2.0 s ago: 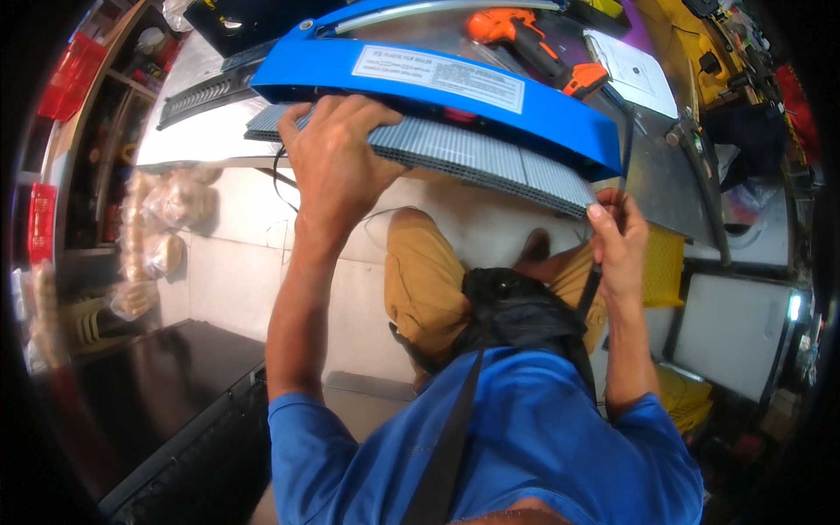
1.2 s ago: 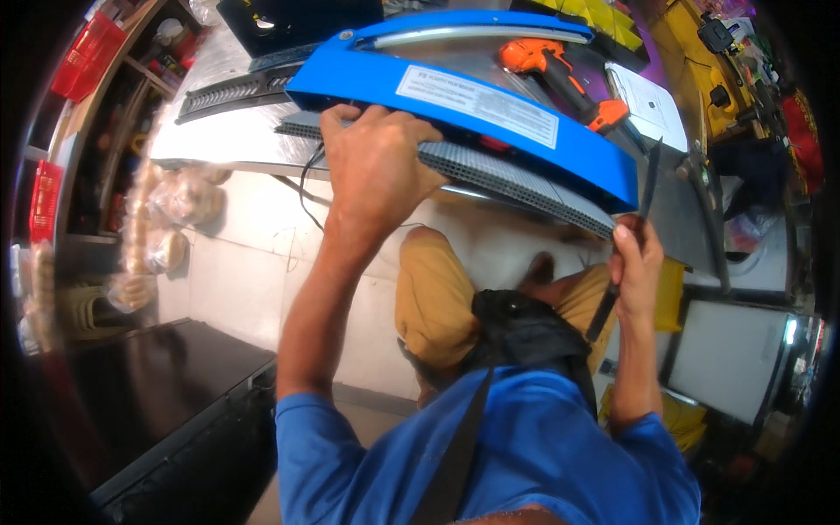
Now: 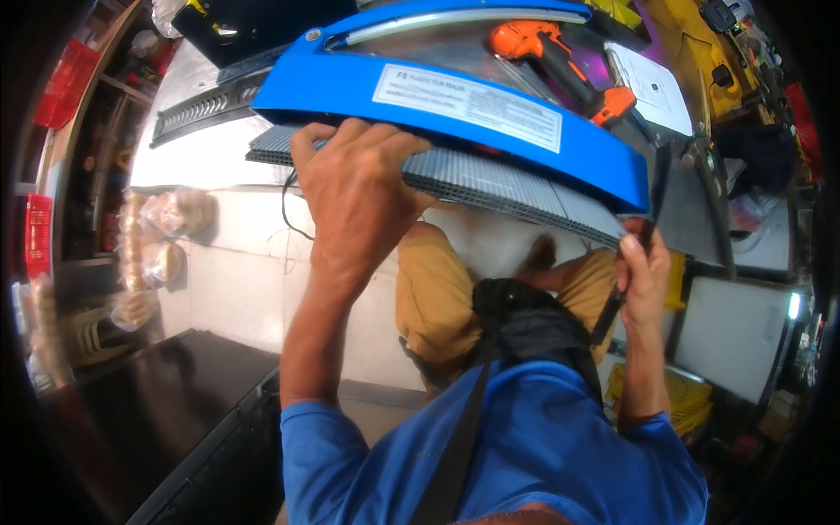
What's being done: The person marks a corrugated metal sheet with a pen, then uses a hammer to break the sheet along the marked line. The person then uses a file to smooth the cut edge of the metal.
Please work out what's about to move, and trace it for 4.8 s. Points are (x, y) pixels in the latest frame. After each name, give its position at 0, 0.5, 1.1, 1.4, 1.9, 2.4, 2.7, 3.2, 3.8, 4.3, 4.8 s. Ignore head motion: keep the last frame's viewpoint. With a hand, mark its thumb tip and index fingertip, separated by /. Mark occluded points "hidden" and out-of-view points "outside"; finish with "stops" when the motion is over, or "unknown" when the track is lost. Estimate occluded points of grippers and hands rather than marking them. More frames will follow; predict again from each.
stack of gray corrugated strips: (449, 176) (455, 188) (578, 278) (679, 270) (675, 232) (666, 217) stops
black-handled cleaver: (646, 236) (636, 266) (661, 330) (646, 344) (648, 349) (676, 326) (666, 334) (761, 320) (762, 234) (761, 227) (760, 224)
left hand: (421, 177)/(421, 149) (431, 216)/(428, 144) (565, 306)/(589, 237) (666, 305)/(689, 240) (668, 262)/(679, 204) (674, 273)/(695, 229) (687, 348)/(691, 324) (772, 272)/(740, 264) (740, 188)/(704, 201) (737, 183)/(709, 204) (734, 180)/(710, 204)
right hand: (625, 236)/(623, 226) (664, 257)/(619, 249) (673, 318)/(669, 314) (648, 344)/(643, 340) (640, 357)/(634, 348) (665, 341)/(660, 329) (660, 359)/(654, 346) (773, 401)/(793, 333) unknown

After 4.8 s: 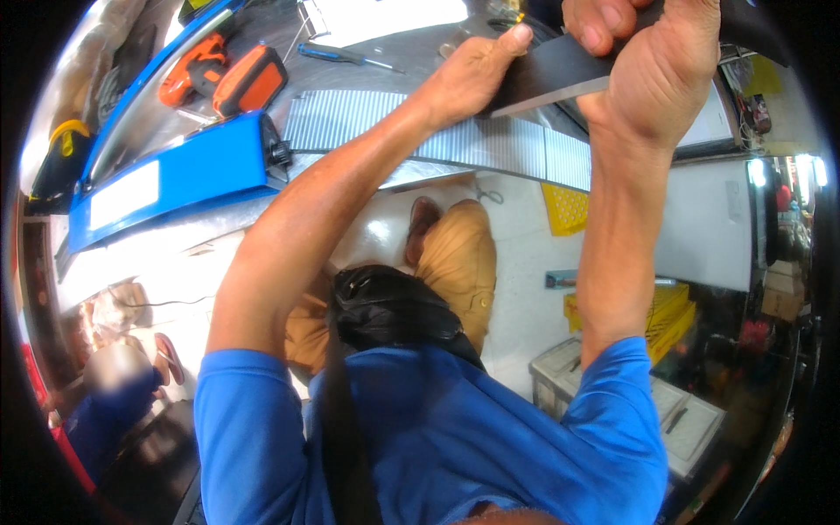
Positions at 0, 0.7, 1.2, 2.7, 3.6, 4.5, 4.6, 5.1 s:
black-handled cleaver: (575, 60) (575, 56) (559, 50) (622, 160) (586, 161) (540, 226) (557, 224) (527, 233)
left hand: (526, 31)/(524, 85) (525, 31)/(519, 86) (541, 8)/(556, 21) (619, 74)/(569, 116) (606, 85)/(581, 134) (589, 198)/(552, 201) (598, 184)/(563, 187) (545, 157)/(542, 137)

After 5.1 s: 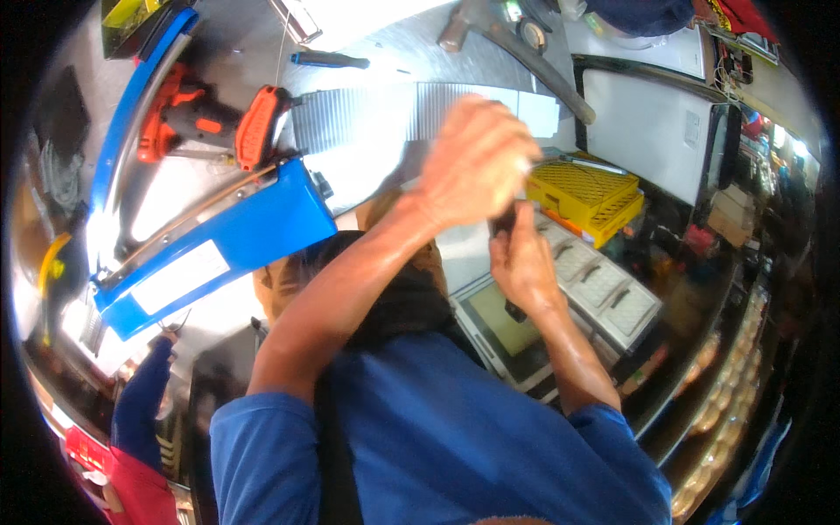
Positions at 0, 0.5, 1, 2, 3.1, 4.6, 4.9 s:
stack of gray corrugated strips: (423, 113) (436, 114) (439, 115) (441, 113) (466, 109) (447, 121) (445, 121)
black-handled cleaver: (499, 210) (486, 191) (510, 199) (508, 216) (537, 189) (536, 212) (531, 195)
left hand: (518, 164)/(518, 147) (440, 141)/(438, 93) (436, 148)/(438, 92) (431, 147)/(430, 84) (410, 149)/(435, 102) (547, 180)/(540, 146) (455, 151)/(451, 88)
right hand: (500, 235)/(516, 200) (487, 234)/(501, 215) (514, 233)/(520, 219) (503, 235)/(513, 226) (536, 207)/(543, 199) (530, 193)/(560, 145) (527, 183)/(548, 122)

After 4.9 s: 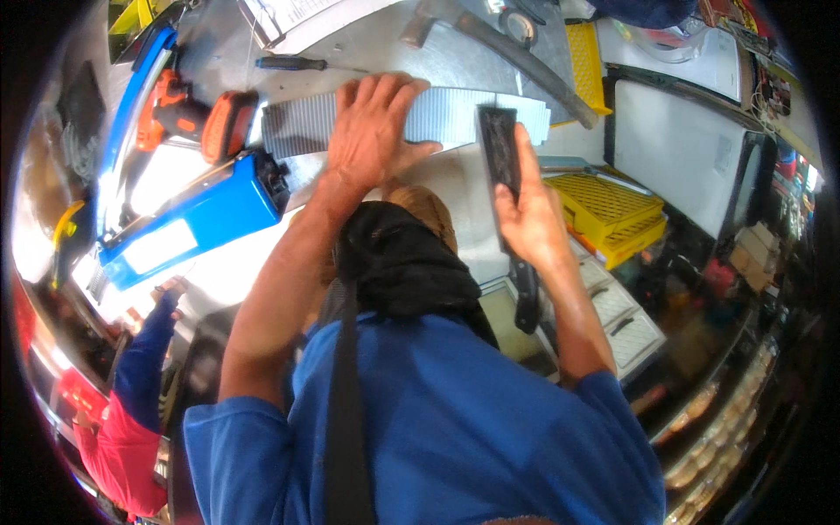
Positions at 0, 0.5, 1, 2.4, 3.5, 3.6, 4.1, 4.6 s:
black-handled cleaver: (505, 203) (500, 201) (503, 202) (504, 208) (487, 217) (487, 217) (481, 209) (481, 207)
left hand: (431, 150)/(425, 84) (432, 146)/(427, 84) (454, 151)/(448, 88) (435, 144)/(426, 80) (416, 151)/(427, 114) (417, 153)/(428, 115) (416, 156)/(428, 105) (414, 152)/(422, 90)
right hand: (504, 190)/(532, 124) (499, 189)/(521, 119) (501, 190)/(522, 116) (499, 150)/(514, 105) (492, 161)/(507, 133) (492, 161)/(506, 133) (482, 156)/(494, 127) (481, 145)/(492, 116)

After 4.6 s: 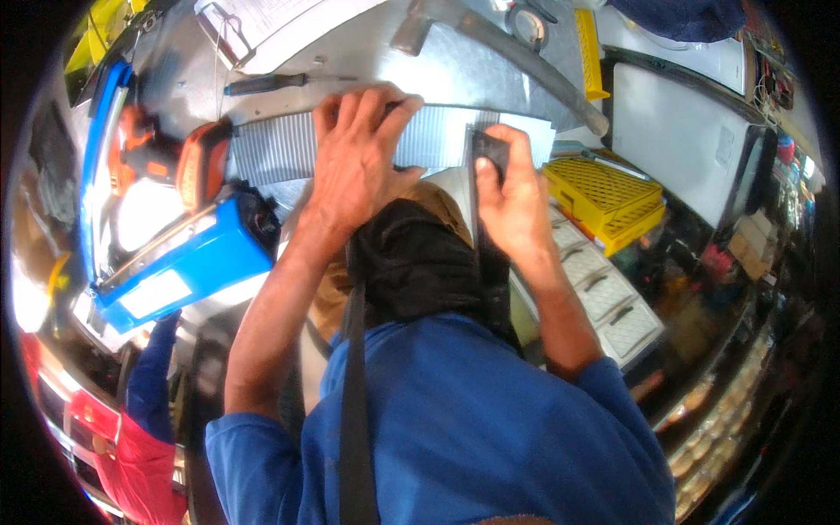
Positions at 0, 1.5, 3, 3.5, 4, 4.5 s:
black-handled cleaver: (486, 230) (511, 245) (538, 250) (525, 254) (524, 257) (500, 253)
left hand: (410, 168)/(417, 102) (425, 159)/(421, 103) (427, 167)/(428, 108) (424, 168)/(427, 108) (433, 165)/(431, 108) (431, 167)/(429, 109)
right hand: (484, 161)/(496, 130) (493, 147)/(513, 119) (490, 143)/(518, 124) (489, 147)/(516, 127) (491, 147)/(521, 128) (485, 156)/(510, 132)

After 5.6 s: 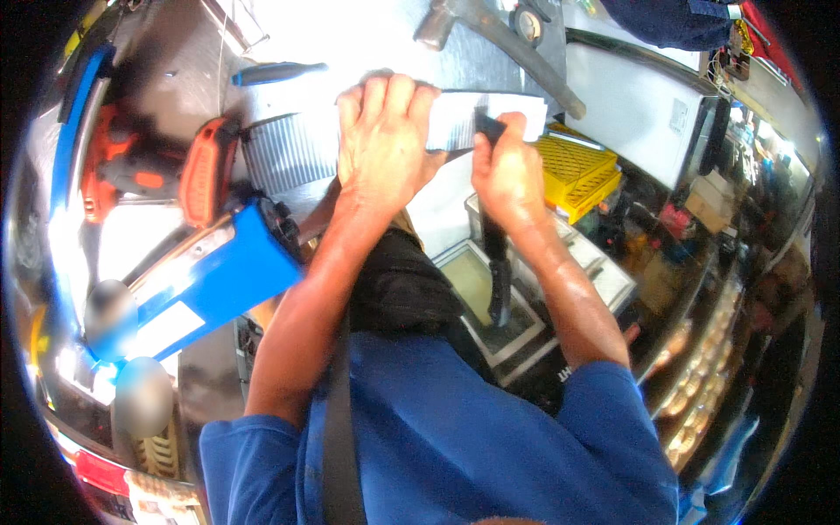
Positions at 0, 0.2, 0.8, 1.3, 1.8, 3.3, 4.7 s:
black-handled cleaver: (493, 223) (497, 226) (482, 198) (479, 203) (481, 195) (490, 193) (512, 182)
claw hammer: (509, 42) (509, 42) (509, 42) (509, 42) (498, 32) (593, 91) (638, 109)
left hand: (436, 151)/(435, 92) (435, 149)/(436, 91) (507, 261)/(467, 233) (496, 266)/(460, 231) (500, 262)/(478, 230) (506, 258)/(482, 227) (520, 249)/(497, 216)
right hand: (480, 138)/(504, 117) (482, 137)/(505, 116) (479, 132)/(488, 103) (481, 124)/(481, 92) (517, 49)/(526, 21) (596, 116)/(588, 98) (607, 129)/(601, 106)

